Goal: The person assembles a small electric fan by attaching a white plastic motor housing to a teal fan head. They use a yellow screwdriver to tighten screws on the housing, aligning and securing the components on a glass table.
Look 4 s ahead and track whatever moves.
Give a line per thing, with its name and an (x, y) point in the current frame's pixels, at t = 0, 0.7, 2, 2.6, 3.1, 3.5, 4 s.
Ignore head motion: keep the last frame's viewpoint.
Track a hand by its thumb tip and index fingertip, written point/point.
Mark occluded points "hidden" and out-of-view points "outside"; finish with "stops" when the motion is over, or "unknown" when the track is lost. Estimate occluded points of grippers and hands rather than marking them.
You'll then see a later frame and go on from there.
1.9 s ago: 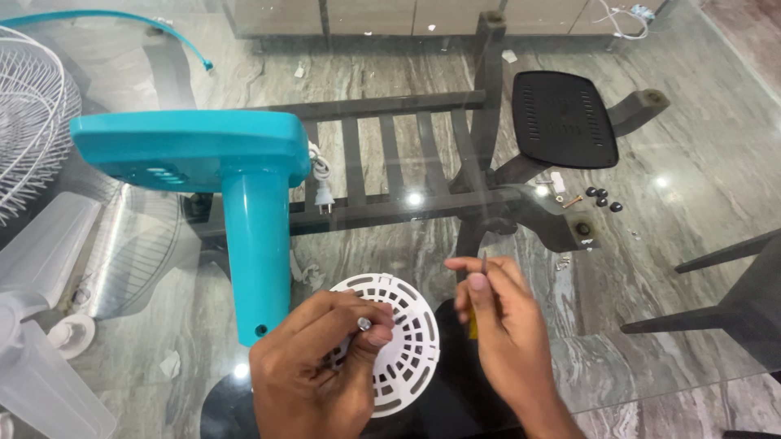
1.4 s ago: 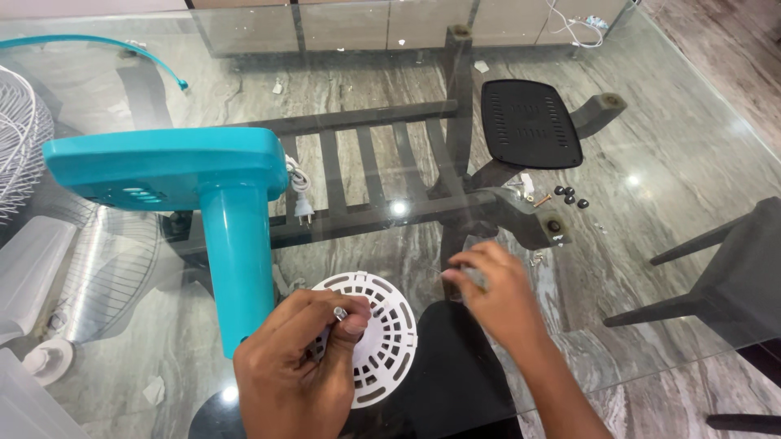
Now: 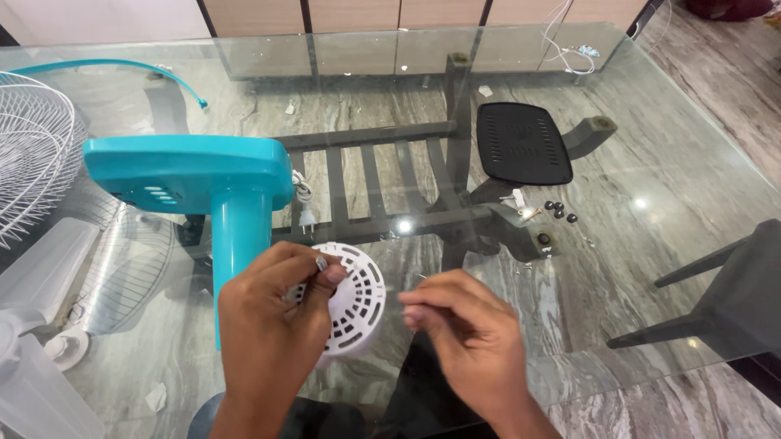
white plastic motor housing: (332, 300) (346, 275) (344, 307) (346, 310) (346, 312) (343, 309) (339, 304)
yellow screwdriver: (430, 280) (487, 300) (432, 280) hidden hidden hidden hidden
small metal screw: hidden hidden (383, 310) (378, 303) (376, 303) (372, 301) (370, 297)
left hand: (336, 265)/(329, 268) (348, 243)/(348, 247) (361, 297)/(361, 289) (358, 300)/(360, 294) (359, 300)/(361, 294) (356, 292)/(356, 293) (350, 281)/(351, 288)
right hand: (410, 311)/(402, 296) (382, 294)/(374, 281) (395, 317)/(388, 302) (391, 315)/(381, 300) (390, 312)/(380, 297) (387, 311)/(376, 294) (385, 306)/(374, 290)

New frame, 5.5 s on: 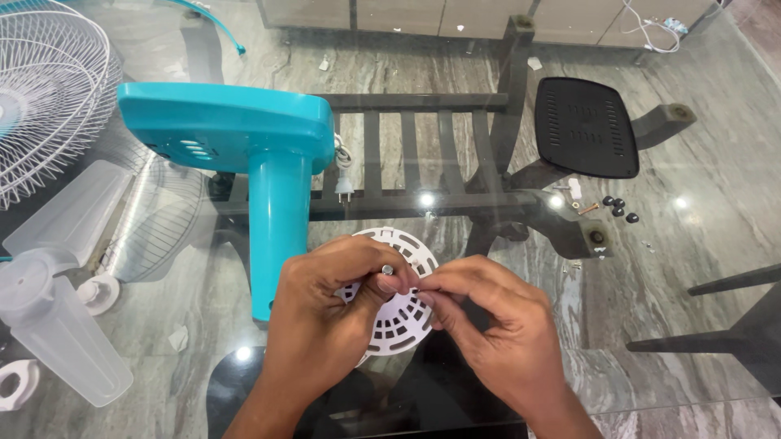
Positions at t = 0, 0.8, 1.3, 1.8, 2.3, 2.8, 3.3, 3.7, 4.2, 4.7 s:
left hand: (403, 275)/(404, 282) (402, 265)/(413, 271) (405, 259)/(414, 271) (407, 260)/(416, 272) (408, 257)/(416, 270) (414, 258)/(416, 273) (416, 264)/(416, 276) (415, 263)/(418, 274) (412, 264)/(418, 276) (414, 271)/(423, 276)
right hand: (425, 300)/(419, 281) (416, 326)/(409, 305) (419, 323)/(404, 301) (423, 312)/(416, 292) (419, 327)/(414, 302) (421, 331)/(418, 311) (421, 324)/(419, 301) (424, 320)/(423, 293) (424, 330)/(417, 302) (418, 308)/(433, 307)

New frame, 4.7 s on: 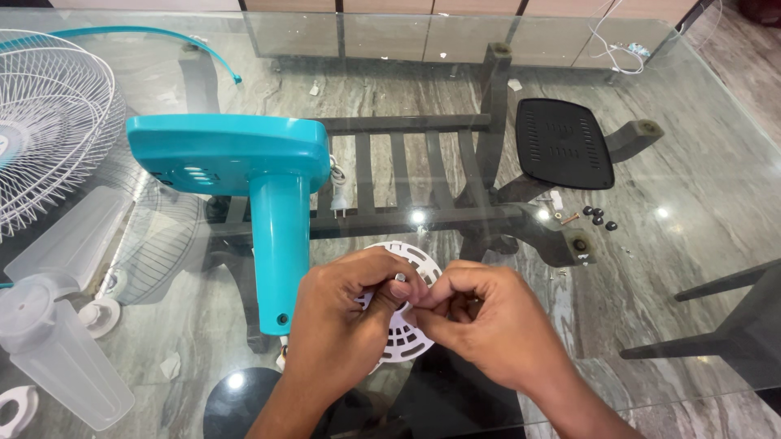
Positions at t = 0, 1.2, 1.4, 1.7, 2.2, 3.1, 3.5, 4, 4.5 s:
yellow screwdriver: hidden (499, 280) (521, 268) (546, 292) (463, 302) (441, 321) (440, 305) (445, 311) (451, 316)
left hand: (408, 284)/(416, 289) (405, 266)/(410, 279) (406, 265)/(409, 281) (408, 266)/(414, 281) (407, 283)/(418, 278) (413, 281)/(419, 280) (419, 290)/(421, 286) (411, 287)/(422, 281) (410, 289)/(424, 279)
right hand: (413, 321)/(427, 320) (515, 287)/(513, 273) (551, 277)/(554, 250) (570, 301)/(558, 270) (453, 324)/(455, 273) (452, 315)/(435, 284) (415, 332)/(438, 271) (441, 319)/(429, 294) (461, 319)/(448, 281)

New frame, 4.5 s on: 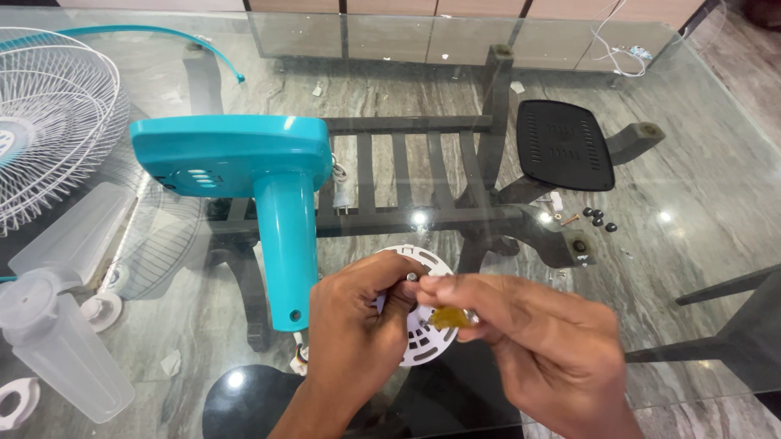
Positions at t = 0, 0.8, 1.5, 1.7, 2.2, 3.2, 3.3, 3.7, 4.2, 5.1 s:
yellow screwdriver: (449, 317) (447, 313) (458, 322) (454, 315) (466, 319) (470, 298) (465, 304) (461, 318) (457, 312) (453, 312)
left hand: (409, 289)/(422, 279) (418, 294)/(433, 286) (421, 290)/(429, 285) (422, 289)/(428, 285) (418, 284)/(427, 286) (420, 281)/(423, 279) (417, 282)/(426, 282) (423, 283)/(429, 286) (422, 281)/(429, 285) (424, 289)/(431, 283)
right hand: (459, 320)/(447, 281) (424, 343)/(442, 278) (432, 336)/(467, 280) (435, 338)/(447, 284) (437, 325)/(469, 285) (436, 310)/(479, 248) (441, 312)/(469, 247) (470, 311)/(462, 277) (446, 333)/(460, 276) (444, 330)/(443, 284)

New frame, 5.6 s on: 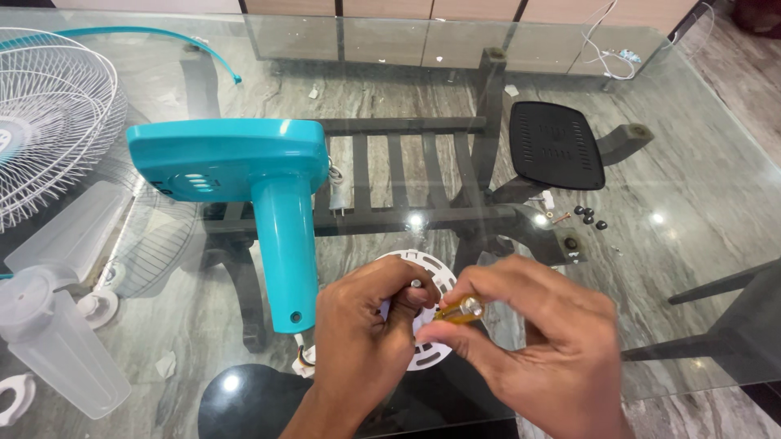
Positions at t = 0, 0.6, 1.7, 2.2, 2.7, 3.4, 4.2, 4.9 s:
white plastic motor housing: (403, 310) (403, 307) (412, 312) (410, 312) (409, 315) (421, 338) (403, 340) (395, 341)
yellow screwdriver: (456, 312) (458, 321) (467, 308) (465, 321) (656, 248) (554, 275) (505, 295) (480, 324)
left hand: (414, 294)/(424, 289) (413, 290)/(420, 288) (428, 298)/(436, 292) (419, 297)/(430, 293) (415, 298)/(425, 302) (422, 330)/(431, 340) (398, 327)/(411, 331) (390, 315)/(401, 322)
right hand: (423, 334)/(450, 281) (453, 330)/(457, 295) (439, 334)/(466, 268) (446, 338)/(458, 292) (643, 229)/(633, 222) (534, 271)/(540, 266) (463, 287)/(456, 280) (445, 311)/(437, 310)

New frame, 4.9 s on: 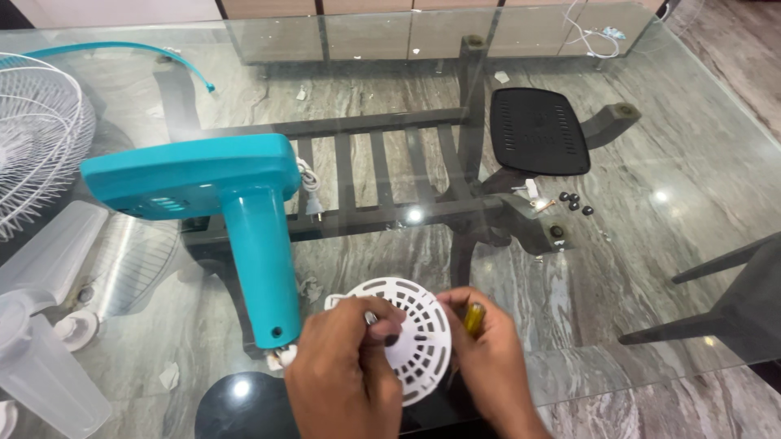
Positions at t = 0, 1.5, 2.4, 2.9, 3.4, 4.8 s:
white plastic motor housing: (386, 341) (351, 402) (347, 396) (347, 402) (346, 405) (346, 411)
yellow screwdriver: (473, 320) (466, 399) (460, 392) (458, 394) (452, 399) (450, 436)
teal fan body: (227, 198) (208, 173) (201, 173) (201, 173) (200, 176) (209, 182)
left hand: (376, 316)/(387, 323) (351, 417)/(353, 414) (349, 395)/(351, 384) (347, 403)/(354, 402) (351, 418)/(359, 418) (360, 433)/(361, 421)
right hand: (438, 308)/(431, 308) (424, 383)/(422, 374) (417, 376)/(417, 374) (414, 379)/(414, 374) (408, 382)/(408, 378) (405, 416)/(389, 401)

